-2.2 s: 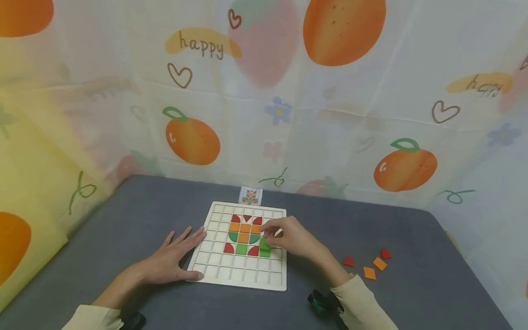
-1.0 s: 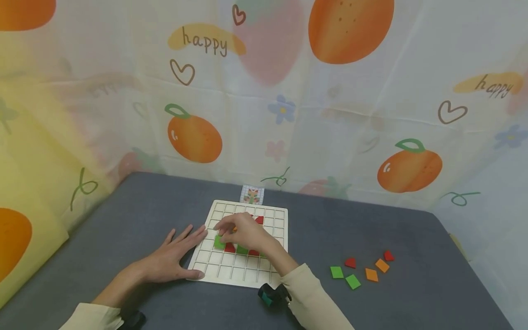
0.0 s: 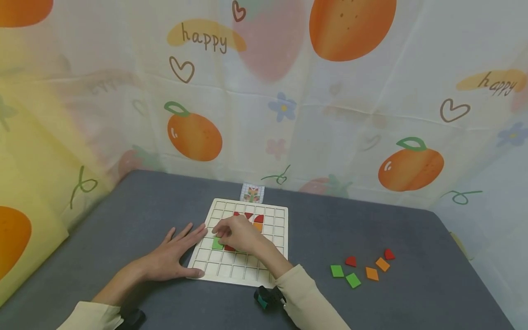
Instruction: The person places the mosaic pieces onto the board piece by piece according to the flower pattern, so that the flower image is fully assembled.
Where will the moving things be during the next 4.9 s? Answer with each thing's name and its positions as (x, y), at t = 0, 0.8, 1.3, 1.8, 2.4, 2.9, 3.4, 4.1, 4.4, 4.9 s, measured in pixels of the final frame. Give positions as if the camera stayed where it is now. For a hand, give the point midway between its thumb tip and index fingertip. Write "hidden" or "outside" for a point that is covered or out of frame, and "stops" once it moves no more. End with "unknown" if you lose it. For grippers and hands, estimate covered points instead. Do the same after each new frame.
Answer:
green square tile: (337, 270) (337, 270) (337, 270) (337, 270) (337, 270) (337, 270) (337, 270) (338, 272) (334, 269) (313, 258)
right hand: (212, 236) (212, 238) (218, 236) (229, 237) (262, 240) (293, 250) (322, 263) (324, 265) (320, 259) (301, 246)

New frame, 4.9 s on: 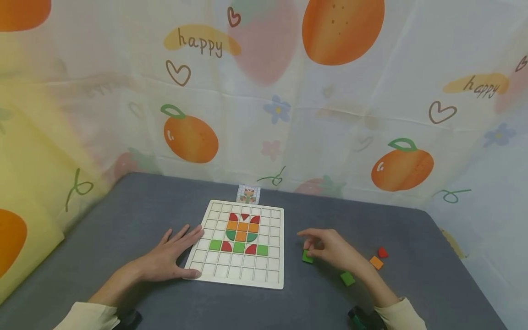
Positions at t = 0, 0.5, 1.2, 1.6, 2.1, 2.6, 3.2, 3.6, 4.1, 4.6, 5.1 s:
green square tile: (308, 257) (281, 251) (241, 248) (236, 257) stops
right hand: (296, 245) (272, 242) (234, 242) (226, 249) (227, 251) (227, 251) (232, 246) (251, 240) (289, 238) (329, 240) (361, 253)

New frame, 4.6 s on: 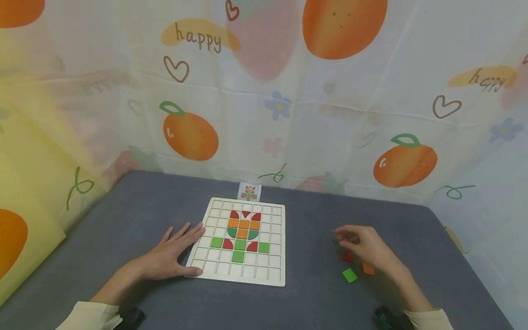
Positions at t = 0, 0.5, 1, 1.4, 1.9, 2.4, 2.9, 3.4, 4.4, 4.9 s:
orange square tile: (378, 260) (378, 260) (378, 260) (378, 260) (371, 257) (343, 249) (317, 244) (293, 245) (257, 252) (251, 256)
right hand: (331, 238) (363, 250) (368, 258) (368, 255) (361, 248) (334, 241) (308, 237) (283, 239) (247, 244) (240, 248)

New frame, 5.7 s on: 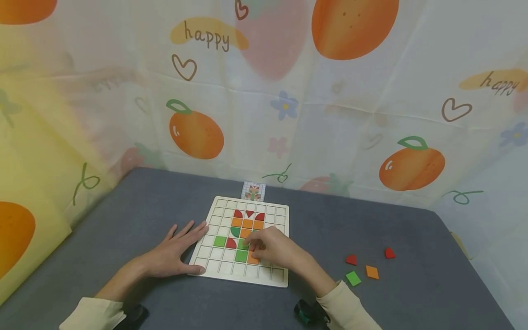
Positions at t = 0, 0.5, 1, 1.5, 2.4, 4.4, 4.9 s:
orange square tile: (372, 272) (372, 272) (372, 272) (372, 272) (373, 273) (338, 252) (311, 252)
right hand: (243, 250) (243, 251) (250, 248) (284, 242) (354, 260) (326, 243) (300, 244)

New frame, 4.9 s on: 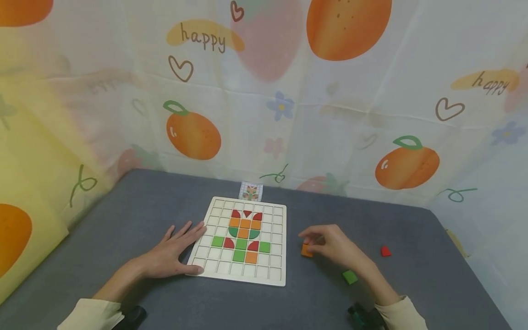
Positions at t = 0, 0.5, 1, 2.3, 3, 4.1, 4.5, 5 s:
orange square tile: (308, 250) (283, 250) (265, 247) (226, 254) stops
right hand: (298, 243) (273, 243) (255, 242) (217, 247) (218, 248) (256, 237) (284, 239) (320, 243)

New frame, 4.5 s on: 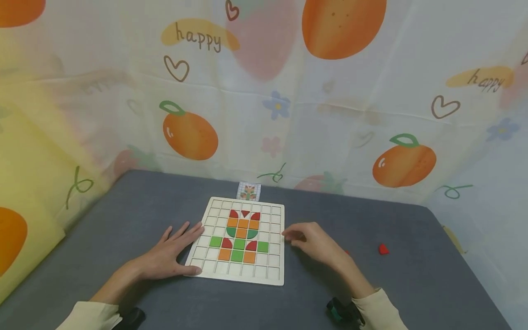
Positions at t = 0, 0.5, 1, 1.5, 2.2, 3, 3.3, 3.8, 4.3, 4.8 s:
red quarter-circle tile: (342, 255) (341, 255) (341, 255) (346, 256) (327, 249) (283, 252) (268, 253) (262, 259) stops
right hand: (282, 238) (318, 242) (329, 253) (332, 251) (317, 245) (275, 249) (261, 249) (255, 253) stops

